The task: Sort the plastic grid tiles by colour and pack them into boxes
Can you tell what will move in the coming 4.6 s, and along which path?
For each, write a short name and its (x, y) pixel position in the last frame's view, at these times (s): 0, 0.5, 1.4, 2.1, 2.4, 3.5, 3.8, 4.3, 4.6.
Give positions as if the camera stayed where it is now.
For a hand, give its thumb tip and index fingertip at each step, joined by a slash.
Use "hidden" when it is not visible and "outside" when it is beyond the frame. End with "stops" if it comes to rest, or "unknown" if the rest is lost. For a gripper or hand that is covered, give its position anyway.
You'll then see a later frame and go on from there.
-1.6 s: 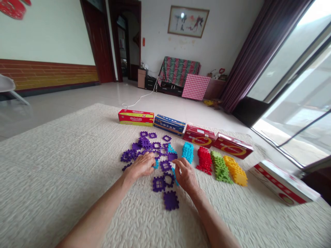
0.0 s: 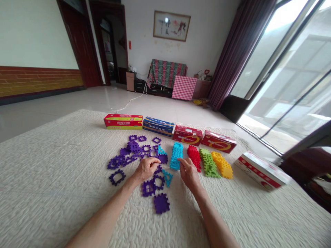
light blue triangle tile: (168, 178) (168, 178) (167, 169) (167, 167) (168, 166) (175, 165) (175, 165) hidden hidden
left hand: (158, 164)/(161, 164) (162, 172)/(165, 169) (157, 172)/(162, 166) (164, 172)/(166, 174) (160, 170)/(164, 172) (158, 164)/(163, 165) (158, 165)/(163, 165) (169, 201)/(173, 182) (162, 212)/(168, 192)
right hand: (182, 164)/(177, 160) (174, 170)/(172, 168) (167, 174)/(167, 168) (170, 168)/(167, 164) (171, 169)/(169, 164) (183, 167)/(181, 167) (182, 169)/(180, 170) (186, 168)/(182, 166) (176, 161)/(171, 159)

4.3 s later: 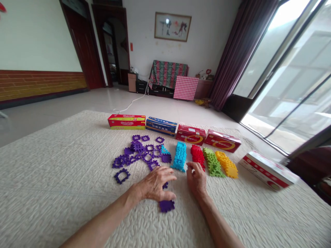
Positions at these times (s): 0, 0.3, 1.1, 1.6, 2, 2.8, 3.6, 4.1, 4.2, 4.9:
light blue triangle tile: (164, 150) (164, 150) (163, 145) (167, 168) (178, 172) (178, 169) stops
solid purple square tile: (167, 204) (166, 197) hidden hidden (146, 169) stops
left hand: (174, 199)/(177, 181) (167, 211)/(172, 191) (157, 174)/(160, 168) (161, 163)/(166, 163) (171, 172)/(173, 174) (172, 167)/(173, 170) (170, 164)/(173, 165) (166, 164)/(170, 159) (166, 163)/(169, 160) (158, 158)/(160, 157)
right hand: (189, 167)/(186, 165) (180, 159)/(175, 158) (166, 145)/(164, 143) (166, 165)/(163, 168) (185, 175)/(182, 175) (186, 172)/(182, 169) stops

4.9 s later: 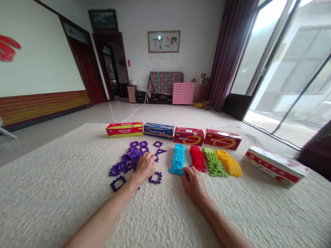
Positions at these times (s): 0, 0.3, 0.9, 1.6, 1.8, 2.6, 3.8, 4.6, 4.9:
purple arch-hole tile: (155, 178) (156, 176) (148, 176) stops
purple square frame tile: (158, 144) (158, 144) (158, 144) (158, 144) (158, 144) (158, 144) (156, 143) (151, 159) (153, 158)
purple square frame tile: (143, 144) (143, 144) (143, 144) (143, 144) (143, 144) (143, 144) (144, 148) (142, 157) (143, 150)
bunch of purple tiles: (131, 159) (131, 160) (130, 160) (130, 160) (129, 160) (129, 160) (135, 163) (132, 171) (132, 168)
left hand: (156, 162)/(158, 161) (162, 175)/(164, 173) (160, 164)/(160, 164) (157, 161)/(159, 155) (157, 162)/(158, 158) (159, 157)/(160, 157) (145, 150)/(145, 147) (142, 153)/(141, 158) (143, 148)/(143, 153)
right hand: (185, 176)/(181, 172) (184, 175)/(181, 172) (184, 174)/(181, 172) (183, 174)/(182, 170) (184, 174)/(182, 171) (185, 174)/(182, 171) (155, 147)/(154, 144) (151, 161)/(151, 156) (155, 160)/(154, 154)

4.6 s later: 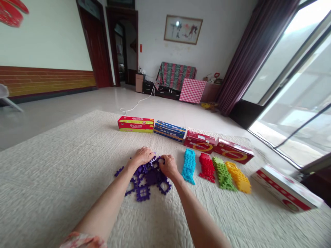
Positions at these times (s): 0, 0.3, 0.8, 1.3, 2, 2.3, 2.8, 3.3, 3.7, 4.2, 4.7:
purple square frame tile: (161, 161) (163, 160) (170, 153) (170, 154) (172, 151) (174, 151) hidden hidden hidden hidden hidden
purple square frame tile: (153, 158) (155, 151) (155, 150) (155, 152) (157, 151) (156, 152) (170, 147) stops
purple square frame tile: hidden hidden hidden hidden hidden hidden hidden (145, 153) (145, 152) (156, 144) (160, 146)
left hand: (154, 154)/(152, 157) (155, 148)/(154, 153) (154, 150)/(155, 145) (155, 154)/(157, 147) (157, 152)/(159, 141) (149, 147)/(153, 142) (149, 146)/(152, 142) (142, 145)/(146, 143) (144, 155)/(143, 149) (155, 145)/(155, 142) (157, 145)/(156, 142)
right hand: (162, 163)/(161, 157) (166, 162)/(164, 156) (172, 156)/(170, 150) (170, 157)/(168, 150) (164, 156)/(160, 147) (160, 157)/(156, 150) (174, 151)/(170, 145) (174, 152)/(169, 145) (160, 157)/(156, 153) (158, 153)/(157, 142) (160, 151)/(161, 141)

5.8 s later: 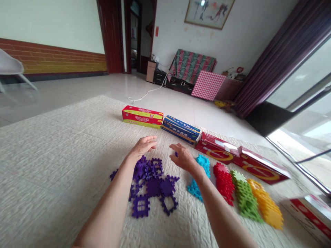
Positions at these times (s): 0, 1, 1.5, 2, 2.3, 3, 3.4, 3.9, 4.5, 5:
purple square frame tile: (157, 165) (164, 152) (164, 158) (182, 150) (181, 152) stops
solid purple square tile: (166, 187) (166, 187) (166, 187) (166, 187) (166, 187) (166, 187) (166, 187) (162, 182) (171, 167) (171, 165)
left hand: (158, 142)/(157, 138) (155, 142)/(155, 138) (156, 143)/(155, 138) (156, 143)/(155, 139) (156, 143)/(155, 139) (162, 167)/(167, 160) (157, 199)/(163, 178) (159, 192)/(164, 175) (165, 191)/(165, 166) (167, 190)/(165, 169)
right hand: (172, 156)/(169, 148) (169, 155)/(167, 154) (166, 163)/(163, 157) (182, 154)/(180, 147) (182, 156)/(180, 148) (168, 201)/(168, 175) (164, 201)/(163, 185) (166, 191)/(163, 180) (177, 159)/(173, 159) (172, 171)/(169, 162)

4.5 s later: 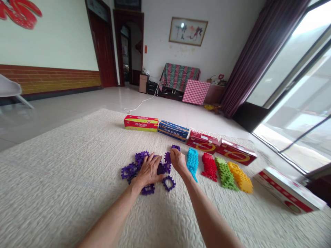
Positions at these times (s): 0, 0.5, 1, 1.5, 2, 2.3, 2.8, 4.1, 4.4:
solid purple square tile: (168, 158) (168, 157) (168, 159) (175, 147) stops
bunch of purple tiles: (137, 165) (137, 165) (137, 165) (137, 165) (137, 165) (151, 163) (147, 162) (156, 157) (156, 157)
left hand: (165, 175)/(163, 157) (167, 174)/(163, 159) (166, 173)/(164, 160) (165, 173)/(164, 159) (162, 171)/(163, 156) (154, 159)/(156, 149) (140, 161)/(138, 156) (149, 152)/(149, 153) (149, 152)/(149, 152)
right hand: (172, 151)/(169, 152) (169, 162)/(166, 155) (170, 161)/(167, 156) (175, 149)/(174, 145) (171, 160)/(167, 156) (169, 167)/(164, 164) (157, 175)/(153, 164) (166, 164)/(166, 158) (165, 168)/(165, 159)

